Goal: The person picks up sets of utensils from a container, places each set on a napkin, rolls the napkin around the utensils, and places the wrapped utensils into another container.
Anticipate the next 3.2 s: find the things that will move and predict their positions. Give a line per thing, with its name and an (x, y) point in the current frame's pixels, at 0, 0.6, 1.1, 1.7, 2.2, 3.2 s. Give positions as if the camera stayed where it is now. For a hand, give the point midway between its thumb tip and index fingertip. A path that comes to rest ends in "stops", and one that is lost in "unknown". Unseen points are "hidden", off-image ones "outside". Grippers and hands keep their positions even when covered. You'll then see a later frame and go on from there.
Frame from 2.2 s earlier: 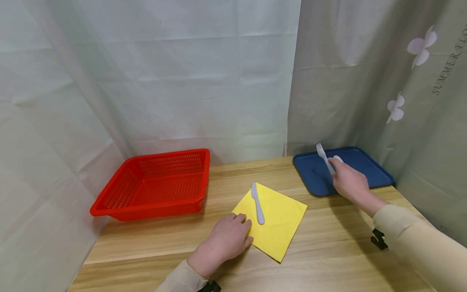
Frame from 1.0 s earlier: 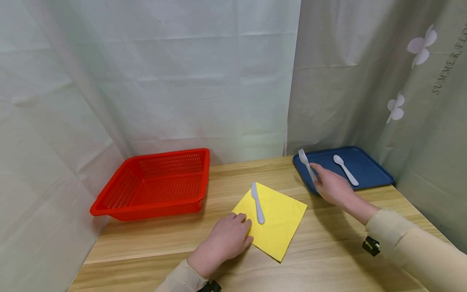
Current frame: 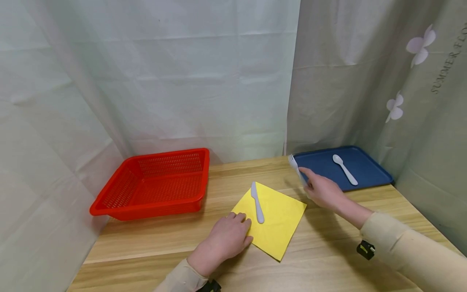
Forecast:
white plastic fork: (298, 173) (292, 176) (288, 178) (283, 181) (275, 188) (270, 194)
right hand: (294, 178) (288, 181) (284, 184) (279, 188) (274, 203) (272, 207)

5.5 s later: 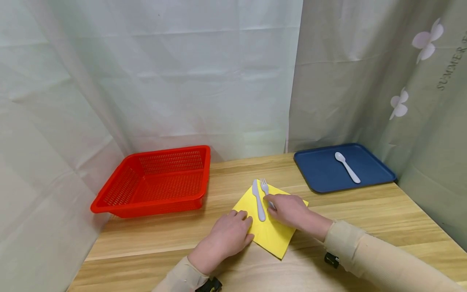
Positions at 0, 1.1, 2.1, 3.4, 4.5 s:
right hand: (260, 206) (258, 209) (257, 208) (266, 192) (274, 183)

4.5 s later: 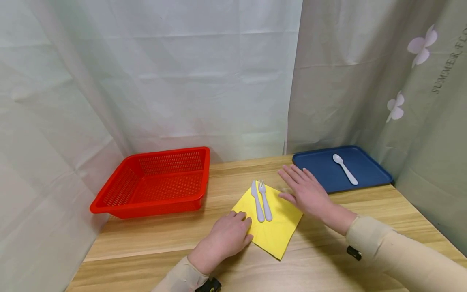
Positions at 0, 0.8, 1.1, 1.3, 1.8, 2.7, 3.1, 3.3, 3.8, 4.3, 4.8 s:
right hand: (273, 184) (282, 177) (285, 176) (286, 175) (291, 173) (299, 169) (303, 168) (305, 168) unknown

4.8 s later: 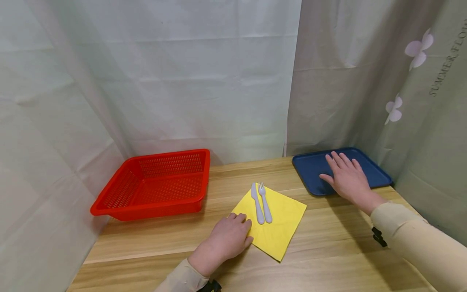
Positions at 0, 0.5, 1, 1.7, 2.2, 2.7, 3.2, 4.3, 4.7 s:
right hand: (317, 167) (321, 167) (328, 168) (333, 171) (338, 174) (341, 177) (341, 179) stops

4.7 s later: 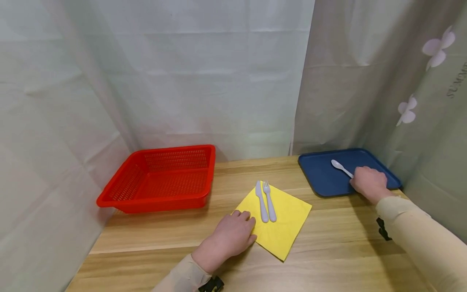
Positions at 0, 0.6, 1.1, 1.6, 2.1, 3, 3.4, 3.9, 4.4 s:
white plastic spoon: (347, 172) (345, 172) (341, 170) (336, 169) (329, 169) (319, 171) (315, 173) (310, 176) (303, 179)
right hand: (350, 183) (348, 182) (343, 180) (337, 179) (330, 180) (320, 182) (315, 185) (309, 187) (302, 190)

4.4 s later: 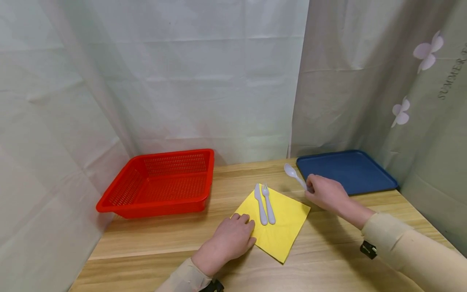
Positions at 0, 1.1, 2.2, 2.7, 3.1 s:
white plastic spoon: (299, 180) (285, 192) (283, 198) (282, 200) (281, 202)
right hand: (300, 192) (287, 203) (287, 208) (281, 207) (276, 205)

